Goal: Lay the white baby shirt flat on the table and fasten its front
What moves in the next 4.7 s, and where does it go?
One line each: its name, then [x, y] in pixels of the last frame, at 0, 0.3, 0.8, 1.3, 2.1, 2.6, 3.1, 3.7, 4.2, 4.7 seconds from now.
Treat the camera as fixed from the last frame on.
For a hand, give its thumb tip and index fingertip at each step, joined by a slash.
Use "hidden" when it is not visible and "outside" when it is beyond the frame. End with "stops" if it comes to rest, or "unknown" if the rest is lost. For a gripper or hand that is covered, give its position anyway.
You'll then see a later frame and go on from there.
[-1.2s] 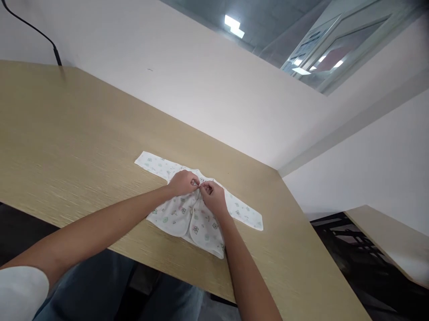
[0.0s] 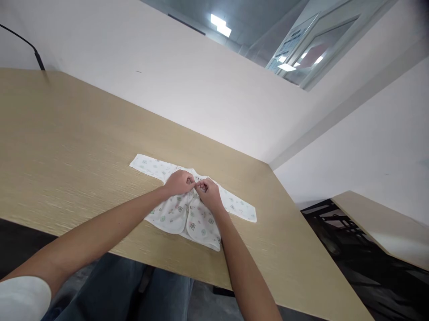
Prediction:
left hand: [193, 183]/[192, 186] [191, 183]/[191, 185] [192, 184]/[192, 181] [193, 193]/[193, 191] [192, 193]/[193, 192] [191, 196]/[190, 195] stops
right hand: [196, 185]/[197, 187] [197, 187]/[197, 188] [201, 185]/[201, 184] [199, 188]/[200, 190] [195, 228]/[200, 234] [195, 202]/[199, 205] [197, 200]/[200, 202] [200, 198]/[197, 200] [198, 198]/[196, 199] [198, 200]/[198, 201]

